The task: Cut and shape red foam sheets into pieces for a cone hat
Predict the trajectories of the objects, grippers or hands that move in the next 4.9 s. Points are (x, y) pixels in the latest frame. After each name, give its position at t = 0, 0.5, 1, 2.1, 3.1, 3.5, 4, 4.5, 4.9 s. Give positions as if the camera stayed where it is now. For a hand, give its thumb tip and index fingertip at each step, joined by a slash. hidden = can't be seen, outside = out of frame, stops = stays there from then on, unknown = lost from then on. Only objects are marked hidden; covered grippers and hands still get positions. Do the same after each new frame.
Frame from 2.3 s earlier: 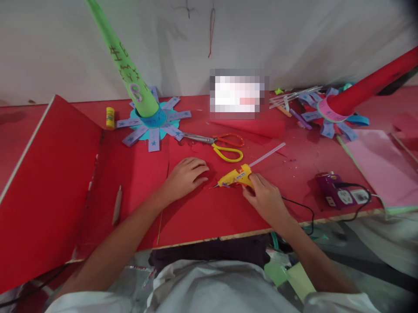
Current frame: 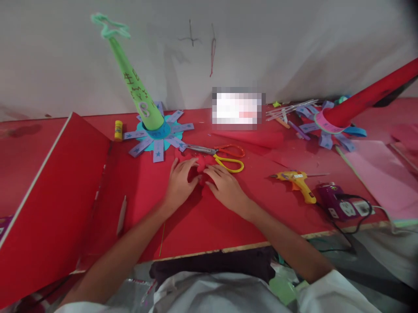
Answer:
red scalloped foam strip: (203, 165) (204, 173) (204, 173) (204, 179) (209, 183) (209, 184) (207, 188) (208, 190) (212, 191)
left hand: (198, 173)/(200, 161) (199, 173)/(198, 162) (202, 178)/(200, 158) (194, 176)/(200, 165) (197, 168)/(195, 161) (191, 171)/(203, 162) (192, 172)/(201, 167) (194, 172)/(203, 171) (195, 173)/(203, 172)
right hand: (210, 180)/(199, 173) (211, 178)/(205, 165) (211, 178)/(206, 164) (208, 177)/(207, 166) (210, 177)/(204, 178) (210, 177)/(208, 174) (208, 177)/(205, 177) (210, 181)/(205, 176) (210, 182)/(207, 173)

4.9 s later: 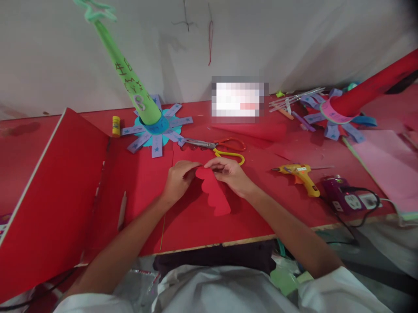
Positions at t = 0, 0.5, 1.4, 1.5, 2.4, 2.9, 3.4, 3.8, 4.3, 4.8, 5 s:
red scalloped foam strip: (212, 186) (225, 176) (218, 157) (218, 155) (214, 166) (214, 168) (211, 168) (210, 166) stops
left hand: (194, 168)/(202, 167) (201, 171)/(204, 171) (207, 182)/(210, 184) (207, 182)/(210, 184) (209, 185)/(212, 185) (205, 186)/(211, 186) (205, 183)/(211, 185) (208, 178)/(208, 178) stops
right hand: (210, 177)/(206, 168) (212, 167)/(209, 167) (215, 158)/(220, 170) (215, 158)/(220, 169) (229, 147)/(219, 158) (218, 159)/(214, 153) (212, 165)/(212, 157) (213, 166)/(212, 159) stops

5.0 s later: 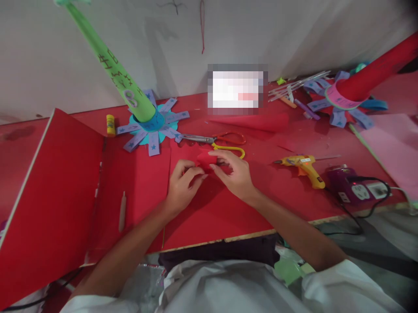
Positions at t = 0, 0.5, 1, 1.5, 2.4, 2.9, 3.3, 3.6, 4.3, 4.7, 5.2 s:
left hand: (203, 172)/(203, 173) (203, 171)/(198, 171) (207, 172)/(192, 148) (205, 171)/(188, 147) (200, 168)/(194, 160) (201, 170)/(197, 163) (201, 170)/(198, 163) (200, 170)/(198, 163) (202, 170)/(198, 161) (203, 169)/(194, 151) (200, 168)/(192, 150)
right hand: (212, 164)/(206, 156) (208, 166)/(207, 154) (208, 166)/(208, 152) (207, 167)/(206, 153) (215, 157)/(218, 147) (216, 157)/(218, 146) (215, 158)/(217, 147) (213, 160)/(213, 151) (213, 160)/(213, 151) (211, 160)/(212, 150) (209, 165)/(209, 154)

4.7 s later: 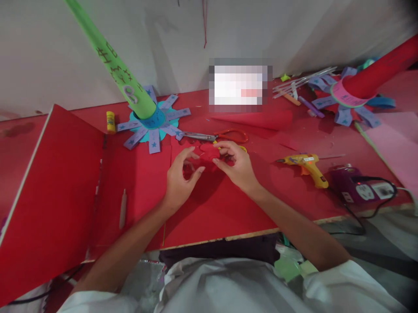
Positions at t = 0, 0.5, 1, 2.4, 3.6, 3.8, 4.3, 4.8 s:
left hand: (204, 167)/(195, 149) (201, 166)/(193, 148) (199, 165)/(193, 150) (196, 160)/(186, 148) (201, 167)/(195, 152) (201, 166)/(195, 153) (199, 165)/(196, 153) (182, 152)/(178, 162)
right hand: (212, 158)/(214, 148) (210, 163)/(210, 152) (208, 164)/(208, 154) (227, 144)/(228, 157) (210, 161)/(215, 166) (210, 161)/(215, 166) (212, 159)/(216, 163) (216, 154)/(221, 161)

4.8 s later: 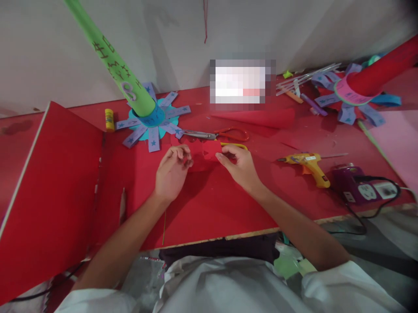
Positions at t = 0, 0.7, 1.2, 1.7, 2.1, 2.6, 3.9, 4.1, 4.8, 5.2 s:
left hand: (181, 151)/(178, 161) (183, 152)/(178, 161) (186, 154)/(182, 162) (186, 152)/(183, 160) (186, 151)/(184, 162) (192, 154)/(192, 154) (203, 165)/(200, 167) (205, 169)/(202, 172) (209, 180)/(206, 187) (215, 185)/(212, 185)

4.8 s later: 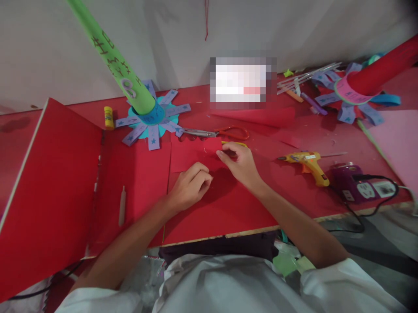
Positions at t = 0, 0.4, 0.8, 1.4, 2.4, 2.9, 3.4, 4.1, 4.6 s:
red scalloped foam strip: (212, 148) (213, 147) (213, 148) (212, 148) (212, 148) (212, 147) (212, 148) (221, 138) (220, 139)
left hand: (209, 178)/(206, 185) (215, 184)/(213, 183) (214, 183)/(212, 185) (218, 187)/(210, 190) (215, 188)/(214, 191) (217, 189)/(201, 195) (212, 180)/(207, 184) (215, 183)/(212, 186) (206, 167)/(207, 162)
right hand: (216, 150)/(221, 155) (217, 150)/(220, 156) (217, 150)/(220, 155) (217, 151)/(219, 156) (216, 151)/(219, 156) (217, 151)/(220, 156) (217, 150)/(221, 156) (224, 142)/(227, 149) (223, 144)/(226, 150)

